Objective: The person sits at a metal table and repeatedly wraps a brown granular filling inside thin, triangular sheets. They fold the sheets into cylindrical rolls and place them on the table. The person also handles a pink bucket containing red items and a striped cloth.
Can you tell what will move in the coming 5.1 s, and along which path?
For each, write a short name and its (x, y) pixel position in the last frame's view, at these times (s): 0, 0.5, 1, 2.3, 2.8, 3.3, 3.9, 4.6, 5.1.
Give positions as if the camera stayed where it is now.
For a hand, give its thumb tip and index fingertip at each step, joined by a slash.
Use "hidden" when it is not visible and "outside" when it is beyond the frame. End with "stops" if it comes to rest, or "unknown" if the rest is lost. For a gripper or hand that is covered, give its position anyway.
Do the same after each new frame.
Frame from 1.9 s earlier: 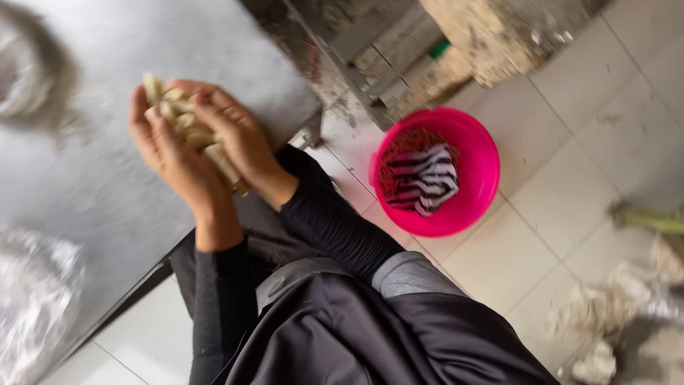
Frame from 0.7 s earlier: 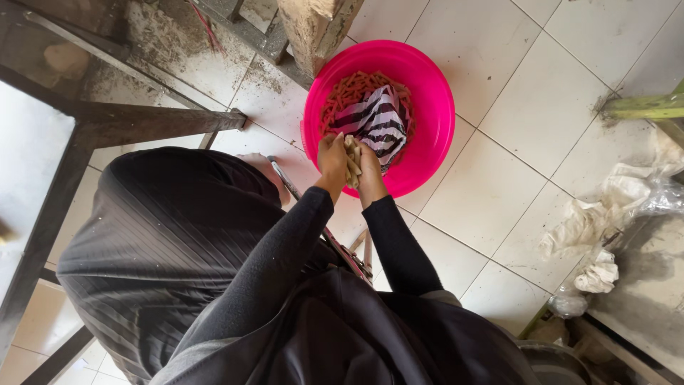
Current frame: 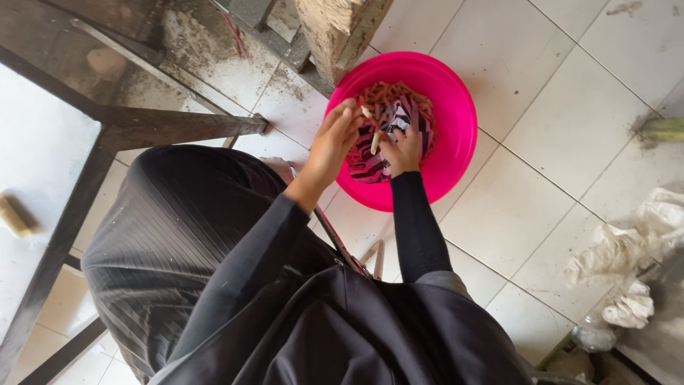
black and white striped cloth: (393, 137) (393, 151) (388, 162) (636, 52) hidden hidden hidden hidden hidden
left hand: (344, 110)/(353, 100) outside (208, 245)/(194, 213) (311, 201)/(296, 169) (276, 211)/(264, 182) (267, 226)/(255, 199) (193, 321)/(173, 307) outside outside
right hand: (410, 125)/(392, 124) (391, 162)/(398, 156) (417, 187)/(420, 183) (521, 174)/(613, 143) unknown

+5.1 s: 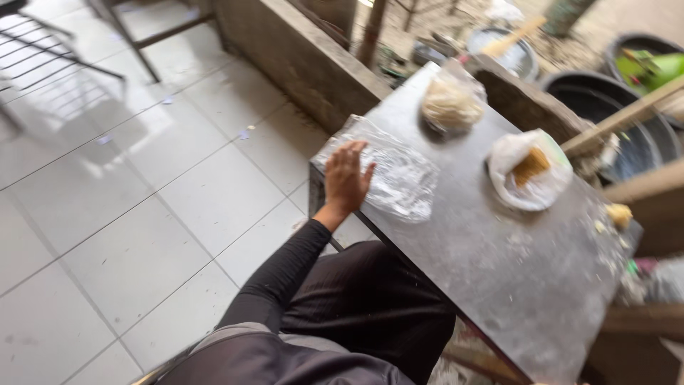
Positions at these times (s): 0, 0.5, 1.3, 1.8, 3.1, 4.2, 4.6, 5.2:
clear bag of pastry sheets: (451, 102) (451, 82) (418, 107) (428, 124) (410, 125) (446, 128) (451, 138) (450, 105)
left hand: (374, 162)/(363, 140) (428, 106)/(407, 68) (418, 98)/(396, 83) (436, 152)/(416, 89) (416, 84)/(410, 63) (486, 208)/(515, 201) (417, 165)/(424, 110) (440, 97)/(447, 77)
right hand: (581, 364)/(599, 368) (593, 375)/outside (550, 360)/(578, 372) (456, 235)/(476, 227) (479, 237)/(482, 229) (456, 145)/(471, 128) (459, 133)/(473, 122) (541, 115)/(538, 105)

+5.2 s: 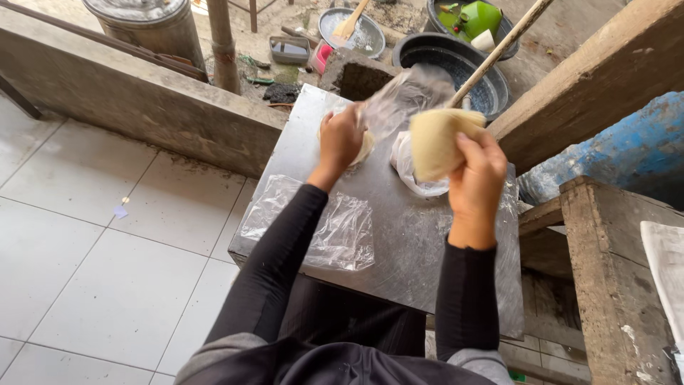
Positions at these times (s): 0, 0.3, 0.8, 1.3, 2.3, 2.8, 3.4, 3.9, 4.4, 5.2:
clear bag of pastry sheets: (369, 128) (347, 140) (341, 143) (363, 147) (370, 106) (362, 130) stops
stack of triangular pastry sheets: (440, 142) (419, 203) (343, 218) (350, 223) (340, 219) (338, 233) (337, 213) (335, 206) stops
left hand: (356, 121)/(357, 101) (330, 108)/(301, 71) (336, 115)/(339, 103) (327, 120)/(304, 88) (360, 133)/(338, 105) (331, 234)/(304, 176) (339, 245)/(300, 195) (332, 238)/(293, 189) (320, 227)/(296, 188) (366, 236)/(361, 202)
right hand: (462, 138)/(456, 128) (435, 195)/(428, 183) (357, 206)/(350, 194) (358, 213)/(353, 199) (375, 121)/(378, 101) (337, 223)/(336, 194) (342, 212)/(342, 202) (340, 213)/(348, 196) (333, 211)/(331, 210) (415, 235)/(412, 231)

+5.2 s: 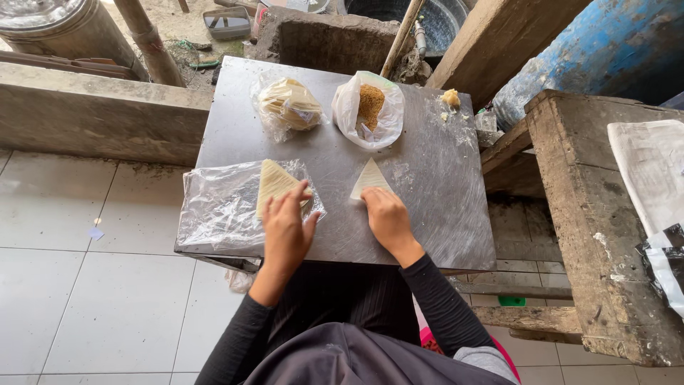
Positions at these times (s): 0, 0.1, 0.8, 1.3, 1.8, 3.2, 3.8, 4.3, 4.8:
left hand: (319, 213)/(303, 180) (334, 216)/(324, 183) (368, 228)/(363, 203) (370, 228)/(364, 204) (373, 224)/(367, 200) (371, 226)/(365, 201) (368, 225)/(363, 199) stops
right hand: (368, 198)/(364, 195) (364, 203)/(361, 198) (460, 117)/(450, 93) (439, 99)/(444, 99) (439, 130)/(428, 121) (388, 165)/(379, 157) (361, 134)/(366, 102) (361, 122)/(364, 97) (364, 109)/(361, 90)

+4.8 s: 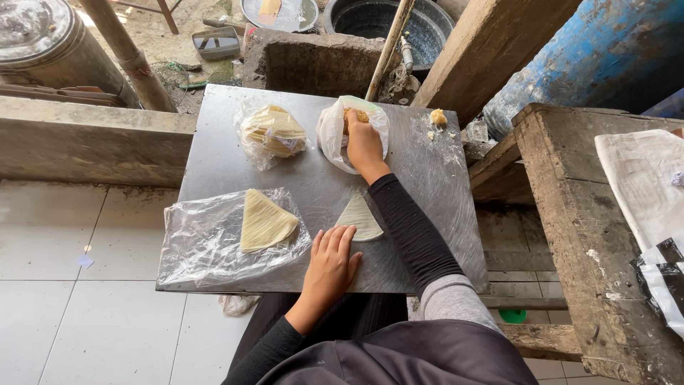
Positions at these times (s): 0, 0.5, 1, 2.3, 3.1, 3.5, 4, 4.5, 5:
small metal spoon: (361, 151) (366, 149) (358, 224) hidden hidden hidden hidden hidden hidden
left hand: (359, 254)/(351, 226) (347, 240)/(335, 213) (344, 234)/(329, 206) (346, 229)/(337, 200) (357, 238)/(362, 210) (360, 229)/(360, 201) (357, 216)/(354, 186) (358, 214)/(352, 196) (354, 210)/(355, 195)
right hand: (354, 134)/(350, 116) (372, 149)/(382, 129) (367, 213)/(362, 195) (376, 224)/(393, 201) (364, 239)/(374, 210) (363, 226)/(372, 196) (365, 219)/(369, 185) (363, 214)/(375, 181) (364, 214)/(372, 180)

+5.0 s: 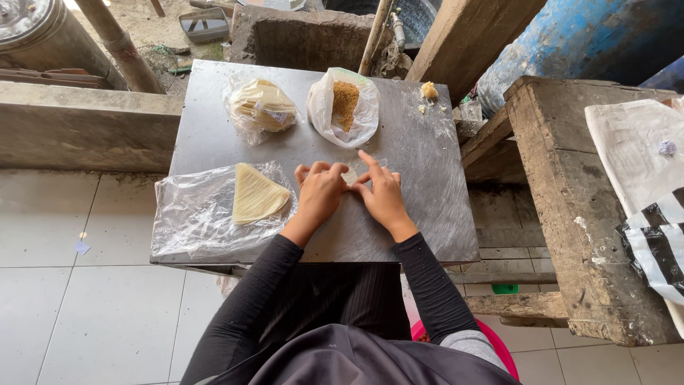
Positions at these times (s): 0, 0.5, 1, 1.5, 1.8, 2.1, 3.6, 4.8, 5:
triangular pastry sheet: (351, 179) (352, 178) (352, 179) (348, 181) (350, 185) (348, 180) (394, 146) stops
left hand: (344, 184)/(344, 169) (348, 181)/(347, 169) (345, 184)/(345, 170) (347, 188)/(343, 167) (344, 185)/(340, 172) (343, 171)/(321, 144) (263, 182)/(251, 167) (342, 222)/(352, 209) (342, 221)/(352, 208)
right hand: (354, 187)/(361, 153) (354, 183)/(361, 155) (354, 184)/(360, 156) (354, 184)/(363, 156) (354, 184)/(370, 157) (350, 169)/(375, 144) (410, 154)/(418, 131) (365, 176)/(343, 165) (357, 182)/(339, 170)

